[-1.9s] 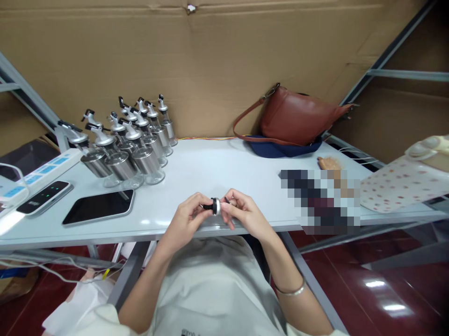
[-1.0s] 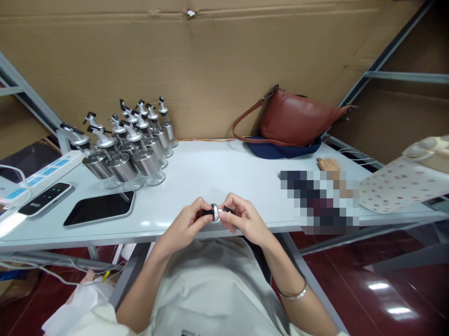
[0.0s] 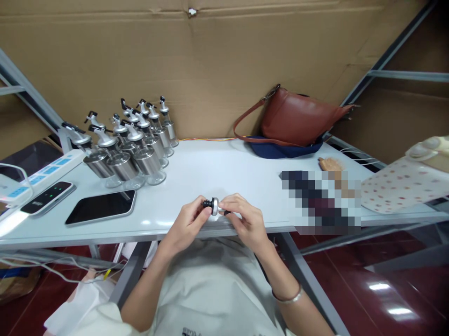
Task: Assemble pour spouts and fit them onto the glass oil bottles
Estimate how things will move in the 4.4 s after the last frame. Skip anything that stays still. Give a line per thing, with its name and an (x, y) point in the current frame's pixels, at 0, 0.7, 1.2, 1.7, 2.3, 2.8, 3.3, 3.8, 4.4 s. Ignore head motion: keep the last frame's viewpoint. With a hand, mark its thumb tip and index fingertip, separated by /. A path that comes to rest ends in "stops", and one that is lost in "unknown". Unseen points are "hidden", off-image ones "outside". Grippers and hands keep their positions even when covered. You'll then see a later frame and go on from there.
silver and black pour spout: (215, 207) (217, 210) (215, 201) (216, 205) (214, 201) (220, 207) (225, 212) (213, 207) (219, 207)
left hand: (212, 207)/(206, 217) (215, 213)/(209, 221) (212, 204)/(208, 217) (214, 211)/(210, 202) (212, 208)/(213, 196) (214, 212)/(222, 199) (214, 216)/(224, 216) (206, 199)/(202, 211) (212, 212)/(215, 210)
right hand: (226, 212)/(217, 210) (219, 204)/(221, 213) (221, 203)/(218, 199) (219, 210)/(215, 203) (219, 207)/(215, 197) (226, 200)/(229, 207) (223, 198)/(229, 211) (223, 209)/(217, 210) (220, 192)/(227, 202)

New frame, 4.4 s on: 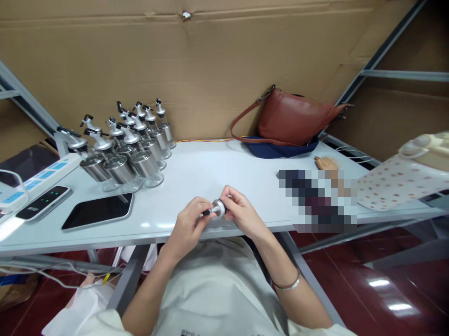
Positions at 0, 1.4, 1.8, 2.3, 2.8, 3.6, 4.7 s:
silver and black pour spout: (217, 208) (209, 201) (211, 205) (208, 222) (218, 221) (216, 225) (208, 218)
left hand: (210, 213)/(213, 211) (207, 211)/(204, 197) (206, 210)/(206, 212) (206, 212)/(204, 227) (211, 226)/(213, 229) (210, 217)/(207, 235) (209, 208)/(199, 226)
right hand: (218, 194)/(225, 203) (215, 200)/(218, 198) (217, 208)/(217, 202) (222, 226)/(208, 229) (220, 224)/(219, 219) (225, 231)/(215, 230) (221, 221)/(211, 229)

